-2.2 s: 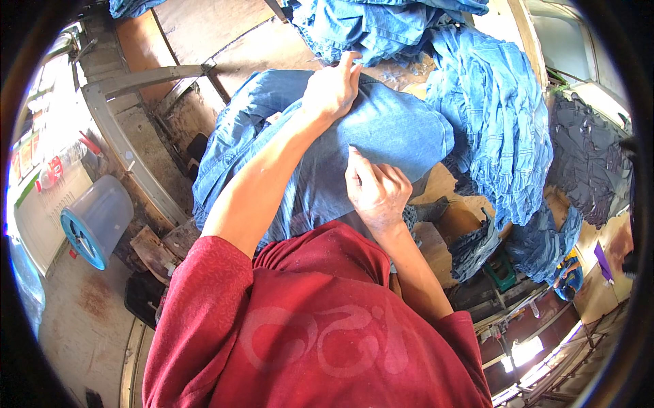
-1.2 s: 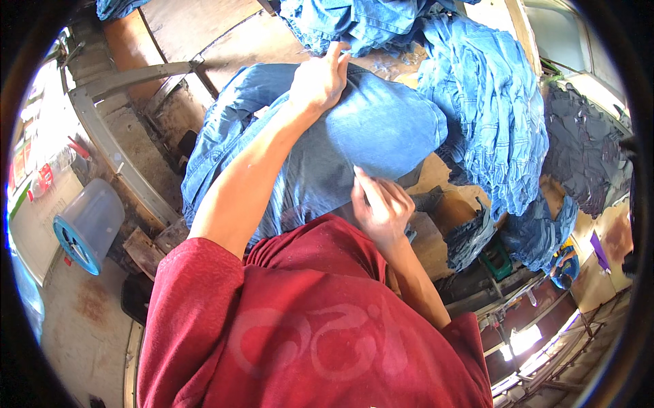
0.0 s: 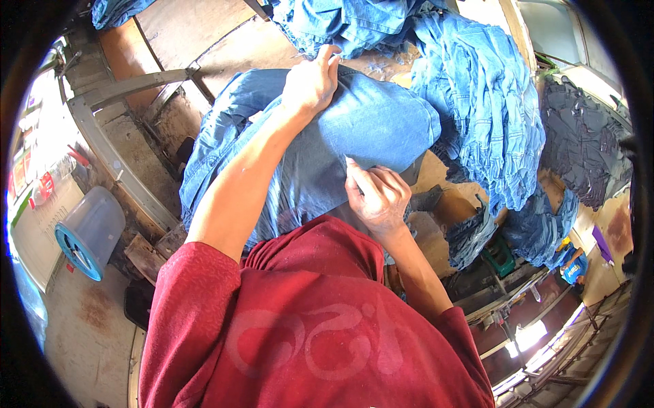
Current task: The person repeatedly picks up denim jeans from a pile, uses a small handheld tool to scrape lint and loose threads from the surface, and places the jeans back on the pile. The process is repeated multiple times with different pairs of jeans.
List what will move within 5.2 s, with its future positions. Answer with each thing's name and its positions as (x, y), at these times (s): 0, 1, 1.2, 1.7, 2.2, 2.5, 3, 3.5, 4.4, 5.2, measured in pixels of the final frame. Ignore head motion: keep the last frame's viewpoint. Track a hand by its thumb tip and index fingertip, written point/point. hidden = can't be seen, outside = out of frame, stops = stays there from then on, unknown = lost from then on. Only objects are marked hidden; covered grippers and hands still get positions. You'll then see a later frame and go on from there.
blue jeans with elastic waistband: (307, 158) (308, 157) (309, 157) (309, 157) (308, 157) (309, 156) (309, 156) (321, 154) (295, 156) (292, 158)
small white-handled scraping blade: (349, 166) (353, 167) (353, 169) (355, 167) (354, 170) (356, 170) (349, 166) (368, 170) (359, 142) (378, 140)
left hand: (336, 61)/(336, 50) (336, 60)/(336, 51) (335, 60)/(335, 52) (338, 59)/(336, 50) (338, 59)/(334, 51) (336, 60)/(336, 51) (338, 60)/(334, 53) (319, 138)/(310, 129) (319, 183)/(311, 176) (317, 173)/(310, 169)
right hand: (356, 172)/(350, 162) (359, 174)/(354, 164) (359, 178)/(355, 163) (361, 175)/(357, 168) (360, 177)/(358, 171) (361, 176)/(359, 170) (357, 176)/(350, 167) (361, 162)/(368, 155) (332, 153)/(333, 151) (353, 149)/(350, 148)

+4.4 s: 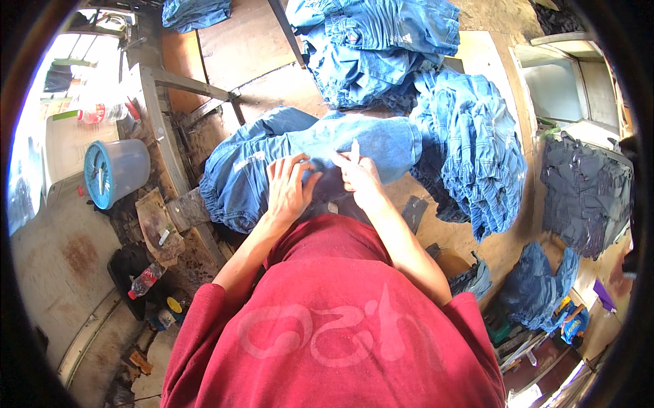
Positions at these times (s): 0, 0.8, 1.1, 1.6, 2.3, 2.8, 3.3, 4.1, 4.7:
small white-handled scraping blade: (355, 151) (370, 152) (371, 158) (348, 170) (362, 158) (377, 170) (361, 175) (362, 182) (363, 187)
left hand: (318, 175)/(313, 165) (318, 168)/(313, 163) (331, 176)/(334, 161) (326, 170)/(326, 163) (314, 175)/(317, 170) (344, 182)/(335, 165) (335, 178)/(334, 181) stops
right hand: (332, 155)/(334, 158) (349, 155)/(348, 157) (354, 160)/(362, 148) (348, 160)/(351, 155) (358, 158)/(359, 153) (361, 162)/(366, 169) (349, 169)/(362, 183) (354, 178)/(357, 177) (348, 183)/(344, 189)

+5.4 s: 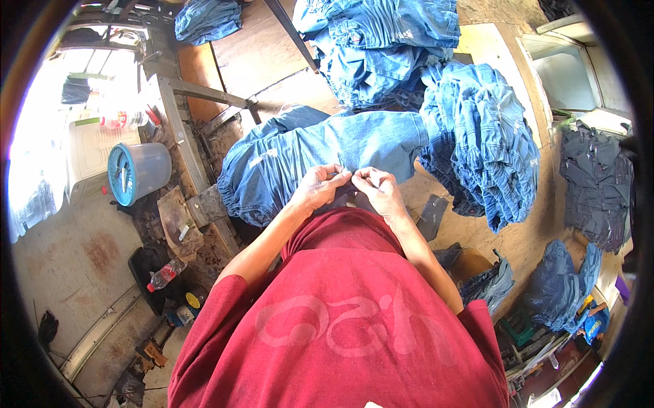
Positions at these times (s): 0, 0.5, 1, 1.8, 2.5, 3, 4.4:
small white-handled scraping blade: (369, 181) (367, 180) (367, 177) (380, 173) (379, 174) (380, 175) hidden
left hand: (348, 170)/(346, 178) (347, 172)/(345, 179) (336, 172)/(337, 178) (349, 179)/(343, 183) (347, 181)/(342, 184) (345, 181)/(342, 185) (318, 193)/(343, 157)
right hand: (354, 177)/(353, 180) (353, 177)/(353, 179) (358, 175)/(354, 178) (369, 166)/(372, 177) (369, 166)/(378, 183) (369, 168)/(380, 184) (345, 200)/(345, 192)

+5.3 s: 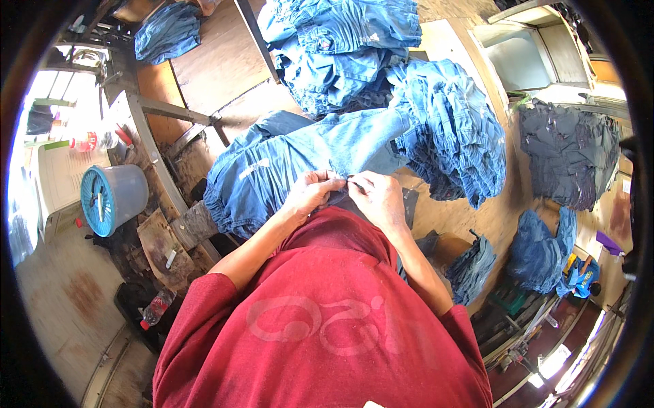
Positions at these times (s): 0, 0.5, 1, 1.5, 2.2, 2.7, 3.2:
blue jeans with elastic waistband: (300, 161) (300, 161) (300, 160) (300, 160) (299, 167) (316, 161) (413, 98)
small white-handled scraping blade: (359, 187) (370, 176) (362, 183) (365, 172) (410, 132) (474, 64) (524, 8)
left hand: (341, 181)/(338, 186) (337, 180)/(337, 185) (344, 180)/(345, 186) (334, 175)/(335, 183) (219, 165)/(208, 182) (252, 207)/(245, 205) (332, 93)/(325, 87)
right hand: (352, 184)/(353, 183) (353, 182)/(353, 182) (353, 182)/(355, 183) (355, 179)/(352, 178) (391, 131)/(406, 135) (418, 93)/(422, 97) outside/(508, 4)

